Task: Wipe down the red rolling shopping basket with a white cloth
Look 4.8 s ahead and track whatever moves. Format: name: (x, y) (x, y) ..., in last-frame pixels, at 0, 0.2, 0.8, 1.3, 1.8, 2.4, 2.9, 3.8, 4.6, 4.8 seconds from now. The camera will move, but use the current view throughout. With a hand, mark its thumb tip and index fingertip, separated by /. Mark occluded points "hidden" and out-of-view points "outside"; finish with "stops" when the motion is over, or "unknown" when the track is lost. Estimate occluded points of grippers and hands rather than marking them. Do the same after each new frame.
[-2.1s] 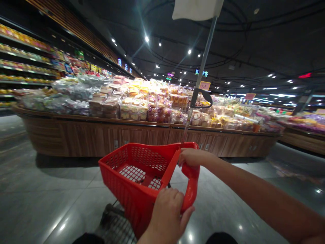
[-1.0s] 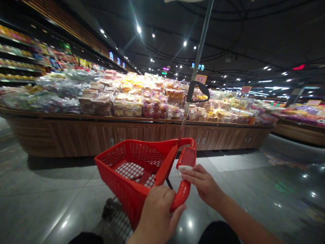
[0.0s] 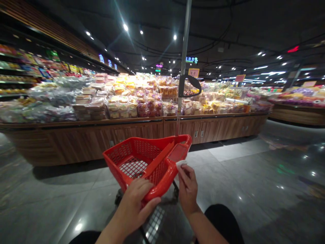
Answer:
white cloth: (181, 164) (173, 176) (177, 169) (167, 170) (174, 168) (167, 180) (167, 183) (178, 169) (183, 156) (177, 154)
left hand: (157, 198)/(156, 191) (155, 201)/(153, 193) (148, 201)/(148, 192) (153, 196)/(148, 180) (153, 185)/(151, 175) (153, 183)/(151, 177) (152, 182)/(150, 176) stops
right hand: (181, 180)/(177, 170) (175, 188)/(170, 179) (179, 176)/(176, 173) (168, 182)/(161, 176) (179, 178)/(172, 170) (167, 192)/(161, 191) (170, 191)/(164, 193) (176, 177)/(174, 177) (187, 157)/(179, 157) (181, 154)/(172, 156)

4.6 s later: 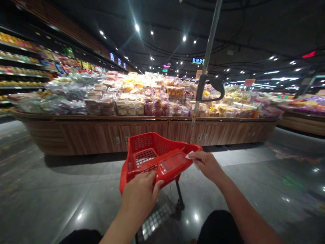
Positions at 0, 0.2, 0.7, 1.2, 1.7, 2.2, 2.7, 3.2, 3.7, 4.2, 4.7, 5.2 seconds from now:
white cloth: (190, 156) (183, 154) (160, 157) (161, 161) (181, 158) (193, 160) (188, 159) (196, 156) (197, 160) (199, 157) (191, 158) (183, 157)
left hand: (159, 179)/(157, 173) (159, 181)/(157, 173) (158, 183)/(156, 174) (158, 182)/(156, 176) (156, 183)/(154, 176) (154, 182)/(151, 173) (151, 184)/(147, 174) (149, 181)/(146, 173) (149, 180)/(146, 172) (150, 180)/(148, 172) (151, 180)/(148, 171) (148, 179)/(146, 171)
right hand: (194, 157)/(185, 157) (187, 154)/(179, 155) (169, 154)/(160, 161) (164, 158)/(158, 164) (188, 157)/(179, 162) (201, 158)/(191, 161) (200, 170)/(187, 157) (202, 167)/(194, 155) (198, 169)/(196, 159) (202, 166)/(200, 155) (202, 163)/(190, 155) (185, 159)/(179, 160)

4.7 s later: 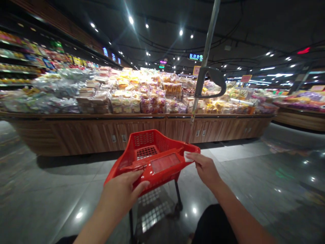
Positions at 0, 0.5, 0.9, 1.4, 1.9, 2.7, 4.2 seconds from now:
red rolling shopping basket: (150, 161) (149, 161) (149, 162) (149, 162) (152, 160) (148, 162) (138, 167)
white cloth: (188, 157) (180, 156) (189, 155) (190, 154) (195, 155) (194, 158) (177, 164)
left hand: (147, 180)/(144, 171) (143, 180)/(141, 171) (142, 180)/(140, 171) (137, 180)/(137, 171) (136, 180)/(134, 171) (176, 173)/(179, 164) (169, 184)/(171, 172)
right hand: (199, 161)/(187, 154) (182, 158)/(175, 158) (196, 153)/(188, 156) (199, 158)/(188, 154) (201, 167)/(197, 157) (198, 167)/(195, 157) (178, 159)/(180, 163)

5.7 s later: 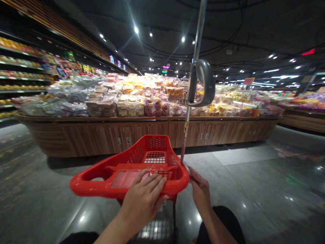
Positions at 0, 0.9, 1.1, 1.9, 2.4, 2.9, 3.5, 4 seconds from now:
red rolling shopping basket: (146, 168) (150, 169) (154, 168) (163, 167) (164, 169) (163, 172) stops
white cloth: (187, 169) (178, 164) (180, 166) (167, 174) (162, 176) (149, 166) (139, 165) hidden
left hand: (168, 193)/(169, 181) (158, 206)/(157, 184) (152, 205)/(153, 182) (157, 186)/(155, 186) (150, 188)/(148, 188) (141, 187)/(140, 186) (132, 183)/(130, 181) (130, 182)/(129, 182)
right hand: (189, 176)/(187, 167) (185, 167)/(177, 163) (185, 169)/(174, 168) (175, 182)/(163, 173) (171, 186)/(157, 177) (157, 170)/(146, 170) (143, 170)/(138, 173) unknown

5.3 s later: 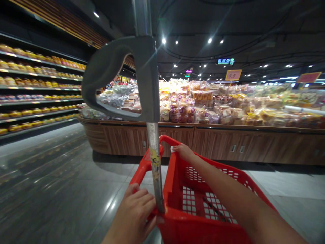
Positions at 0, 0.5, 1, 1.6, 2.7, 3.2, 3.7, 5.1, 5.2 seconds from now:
red rolling shopping basket: (198, 200) (198, 201) (200, 201) (201, 201) (203, 205) stops
white cloth: hidden (176, 146) (173, 159) (168, 183) hidden hidden outside outside outside

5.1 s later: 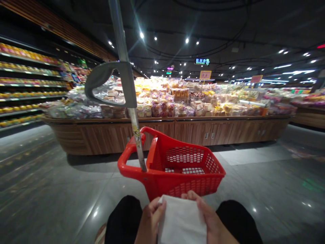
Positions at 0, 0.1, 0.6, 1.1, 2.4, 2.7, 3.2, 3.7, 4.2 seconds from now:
red rolling shopping basket: (174, 168) (174, 168) (176, 168) (175, 169) (173, 164) (173, 163) (171, 163) (169, 163) (169, 164)
white cloth: (181, 220) (177, 220) (180, 170) (159, 174) (174, 169) (158, 167) (170, 167) (186, 169) (200, 172)
left hand: (165, 201)/(168, 206) (166, 201)/(168, 208) (145, 174)/(139, 166) (145, 168)/(139, 168) (144, 164)/(139, 166) (143, 164)/(139, 166) (145, 161)/(139, 163) (139, 161)/(136, 163) (136, 162)/(133, 161)
right hand: (196, 207)/(189, 207) (190, 210)/(178, 211) (181, 182)/(177, 179) (164, 178)/(158, 178) (177, 175)/(169, 168) (162, 173)/(155, 166) (174, 173)/(167, 165) (186, 176)/(179, 167) (197, 178)/(190, 169)

